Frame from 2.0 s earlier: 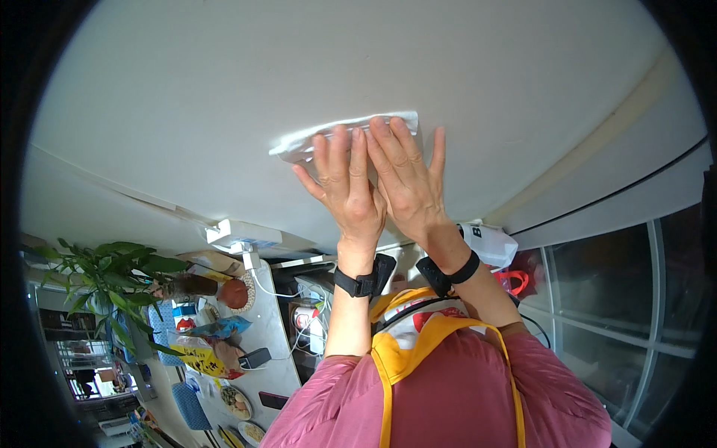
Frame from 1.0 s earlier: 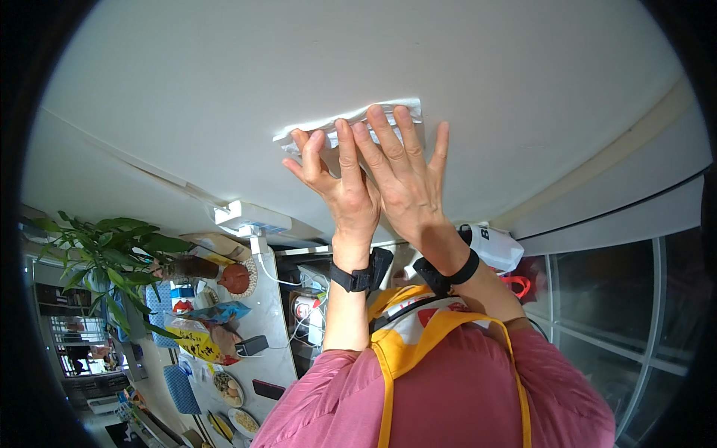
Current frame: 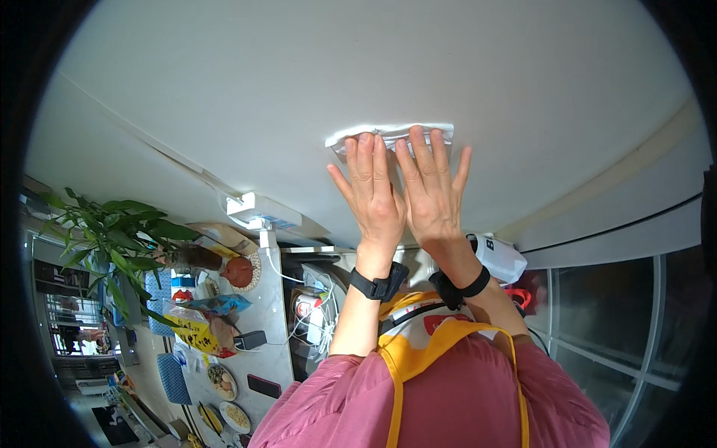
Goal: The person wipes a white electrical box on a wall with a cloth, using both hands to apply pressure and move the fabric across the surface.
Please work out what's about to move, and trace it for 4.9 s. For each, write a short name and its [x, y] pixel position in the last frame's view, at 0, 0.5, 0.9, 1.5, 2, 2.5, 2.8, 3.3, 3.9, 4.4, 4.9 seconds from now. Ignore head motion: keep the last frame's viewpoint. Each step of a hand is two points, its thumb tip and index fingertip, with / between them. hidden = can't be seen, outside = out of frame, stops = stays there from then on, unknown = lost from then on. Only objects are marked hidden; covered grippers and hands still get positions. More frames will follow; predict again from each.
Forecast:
white cleaning cloth: [391, 137] [391, 145] [387, 127] [389, 141] [391, 155] [448, 170] [457, 166] [465, 155] [470, 173] [484, 171] [463, 168]
left hand: [382, 170]/[374, 134] [379, 180]/[377, 145] [376, 163]/[373, 122] [375, 175]/[374, 136] [391, 180]/[384, 153] [426, 204]/[439, 175] [436, 204]/[448, 175] [453, 187]/[457, 159] [446, 212]/[465, 181] [438, 200]/[458, 179] [420, 163]/[417, 167]
right hand: [403, 179]/[400, 140] [402, 188]/[399, 150] [402, 179]/[403, 136] [405, 186]/[405, 146] [409, 195]/[404, 162] [458, 199]/[463, 171] [462, 193]/[469, 166] [467, 186]/[479, 158] [475, 199]/[485, 177] [490, 173]/[504, 171] [482, 168]/[487, 164]

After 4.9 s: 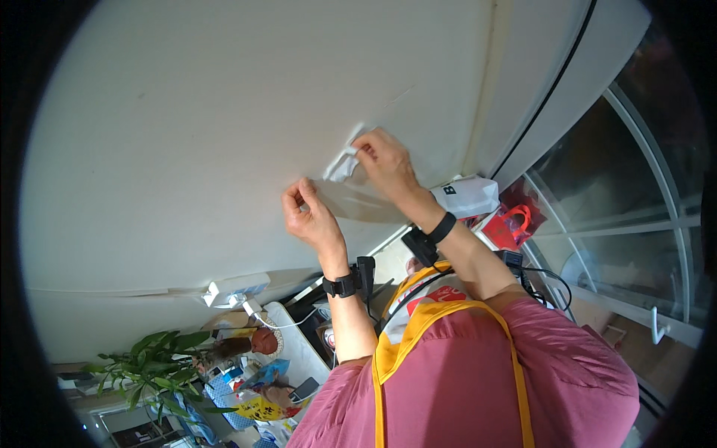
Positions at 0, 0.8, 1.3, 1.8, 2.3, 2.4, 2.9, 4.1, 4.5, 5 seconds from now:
white cleaning cloth: [347, 156] [342, 152] [360, 134] [361, 127] [330, 142] [340, 124] [312, 155] [347, 115] [343, 123] [367, 105]
left hand: [306, 181]/[309, 184] [309, 181]/[311, 185] [311, 181]/[311, 186] [309, 183]/[311, 186] [305, 183]/[312, 185] [307, 183]/[313, 184] [305, 184]/[312, 186] [305, 185]/[313, 185] [308, 181]/[319, 181] [355, 136]/[355, 115]
right hand: [365, 143]/[366, 137] [357, 143]/[361, 140] [370, 130]/[373, 130] [372, 123]/[371, 120] [341, 142]/[337, 141] [349, 127]/[346, 124] [322, 152]/[322, 151] [357, 120]/[354, 117] [355, 123]/[353, 119] [377, 109]/[380, 99]

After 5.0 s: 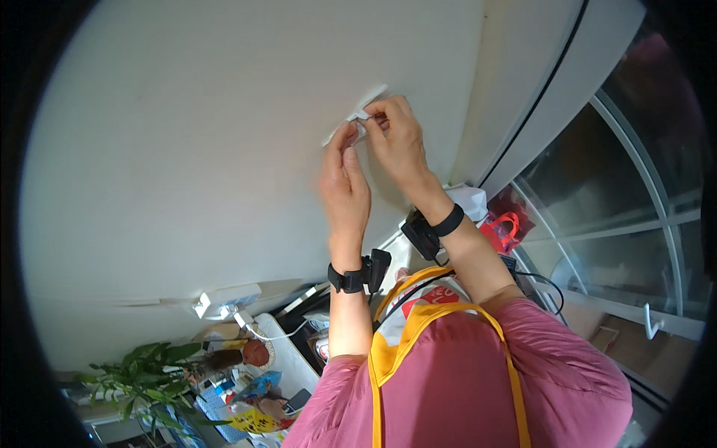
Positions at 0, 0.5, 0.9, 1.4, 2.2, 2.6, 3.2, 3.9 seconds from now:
white cleaning cloth: [356, 116] [368, 103] [397, 79] [417, 68] [454, 68] [458, 39] [450, 84] [398, 149]
left hand: [345, 148]/[345, 127] [338, 154]/[335, 132] [329, 159]/[326, 139] [329, 155]/[327, 138] [300, 144]/[324, 148] [296, 148]/[320, 153] [298, 143]/[321, 149] [347, 174]/[357, 175]
right hand: [366, 121]/[370, 111] [349, 147]/[371, 97] [366, 111]/[407, 66] [390, 97]/[428, 70] [417, 81]/[450, 62] [416, 63]/[454, 39] [416, 103]/[448, 82] [405, 136]/[407, 133]

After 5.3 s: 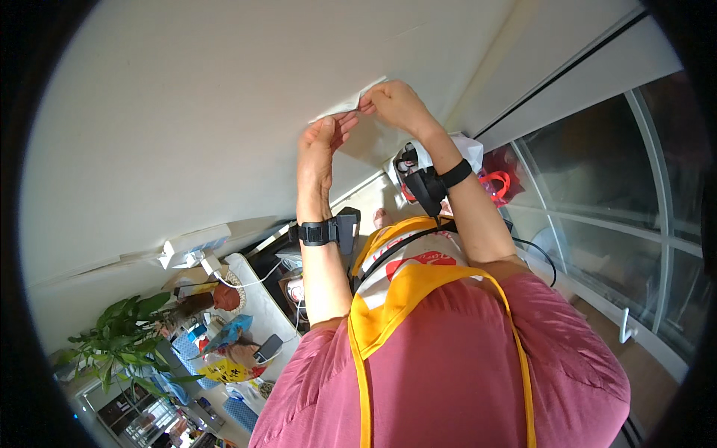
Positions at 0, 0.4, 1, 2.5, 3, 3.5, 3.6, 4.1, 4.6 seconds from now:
white cleaning cloth: [350, 103] [348, 105] [350, 113] [306, 128] [284, 144] [271, 160] [274, 170] [242, 188] [264, 163]
left hand: [333, 117]/[348, 113] [330, 119]/[345, 115] [347, 126]/[362, 121] [289, 142]/[306, 136] [267, 154]/[285, 148] [254, 171]/[272, 165] [262, 180]/[276, 176] [227, 202]/[240, 196] [249, 176]/[264, 170]
right hand: [373, 96]/[362, 106] [372, 94]/[360, 104] [374, 104]/[357, 112] [329, 121]/[312, 131] [307, 132]/[292, 142] [290, 155]/[275, 164] [287, 168]/[274, 177] [263, 190]/[242, 195] [284, 163]/[265, 175]

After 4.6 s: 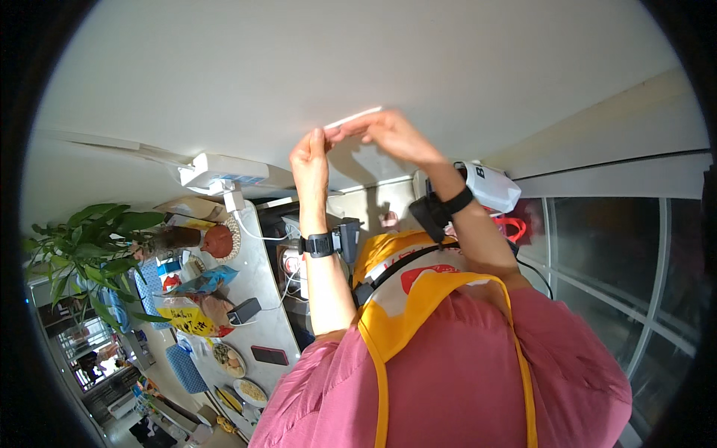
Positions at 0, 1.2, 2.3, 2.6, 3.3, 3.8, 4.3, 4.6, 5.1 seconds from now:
white cleaning cloth: [342, 122] [392, 121] [462, 101] [482, 94] [491, 111] [513, 99] [526, 95] [523, 103] [560, 95]
left hand: [317, 128]/[333, 129] [373, 123]/[384, 124] [443, 103]/[451, 104] [467, 96]/[474, 97] [478, 108]/[483, 111] [506, 99]/[507, 100] [518, 93]/[522, 94] [519, 107]/[518, 107] [556, 101]/[552, 97]
right hand: [365, 131]/[340, 134] [422, 116]/[402, 118] [489, 105]/[469, 101] [504, 101]/[484, 96] [510, 114]/[495, 110] [527, 108]/[512, 103] [539, 102]/[525, 94] [531, 114]/[519, 107] [553, 107]/[554, 98]

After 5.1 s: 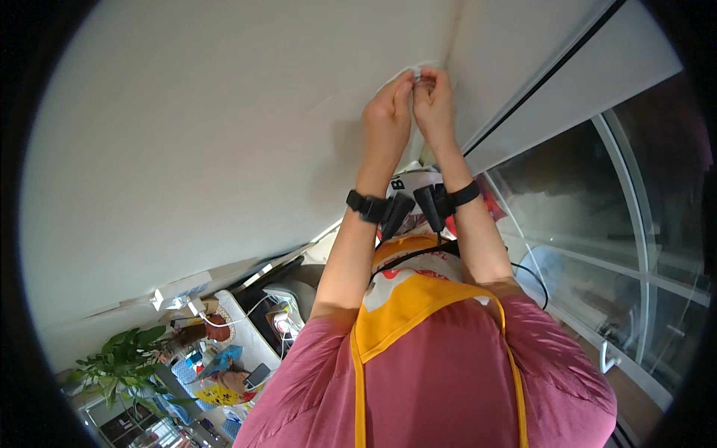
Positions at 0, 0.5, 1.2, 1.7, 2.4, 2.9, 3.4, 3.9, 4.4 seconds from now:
white cleaning cloth: [414, 73] [373, 131] [244, 138] [206, 172] [172, 200] [169, 239] [181, 248] [256, 233] [252, 215]
left hand: [402, 87]/[404, 82] [363, 136]/[370, 135] [216, 165]/[236, 144] [186, 197]/[199, 174] [154, 230]/[165, 203] [155, 258]/[164, 240] [159, 271]/[170, 255] [244, 241]/[252, 235] [242, 228]/[251, 220]
right hand: [418, 88]/[416, 77] [382, 128]/[377, 131] [284, 125]/[255, 130] [240, 158]/[213, 165] [204, 188]/[179, 193] [190, 232]/[171, 237] [208, 241]/[193, 244] [274, 235]/[267, 231] [267, 219]/[261, 217]

